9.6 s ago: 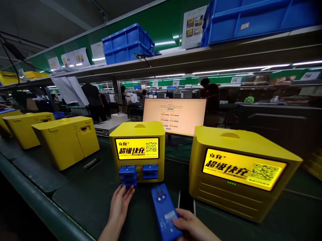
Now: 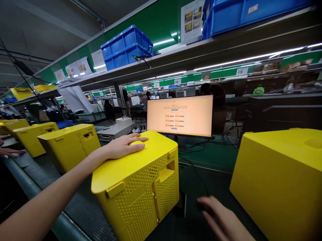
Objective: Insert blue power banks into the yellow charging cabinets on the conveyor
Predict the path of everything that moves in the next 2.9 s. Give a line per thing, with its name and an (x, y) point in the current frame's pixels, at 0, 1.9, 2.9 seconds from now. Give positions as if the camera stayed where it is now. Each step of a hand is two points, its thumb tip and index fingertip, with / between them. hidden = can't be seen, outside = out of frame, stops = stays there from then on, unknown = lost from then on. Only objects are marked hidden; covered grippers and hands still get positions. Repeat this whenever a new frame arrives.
yellow charging cabinet: (282, 184) hidden (227, 165)
yellow charging cabinet: (138, 184) (137, 150) (137, 150)
left hand: (144, 145)/(146, 140) (190, 211)/(182, 224) (204, 186)/(187, 172)

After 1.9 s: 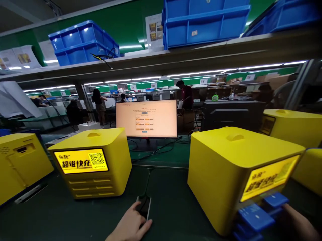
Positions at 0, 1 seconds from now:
left hand: (151, 220)/(144, 237) (164, 190)/(152, 178)

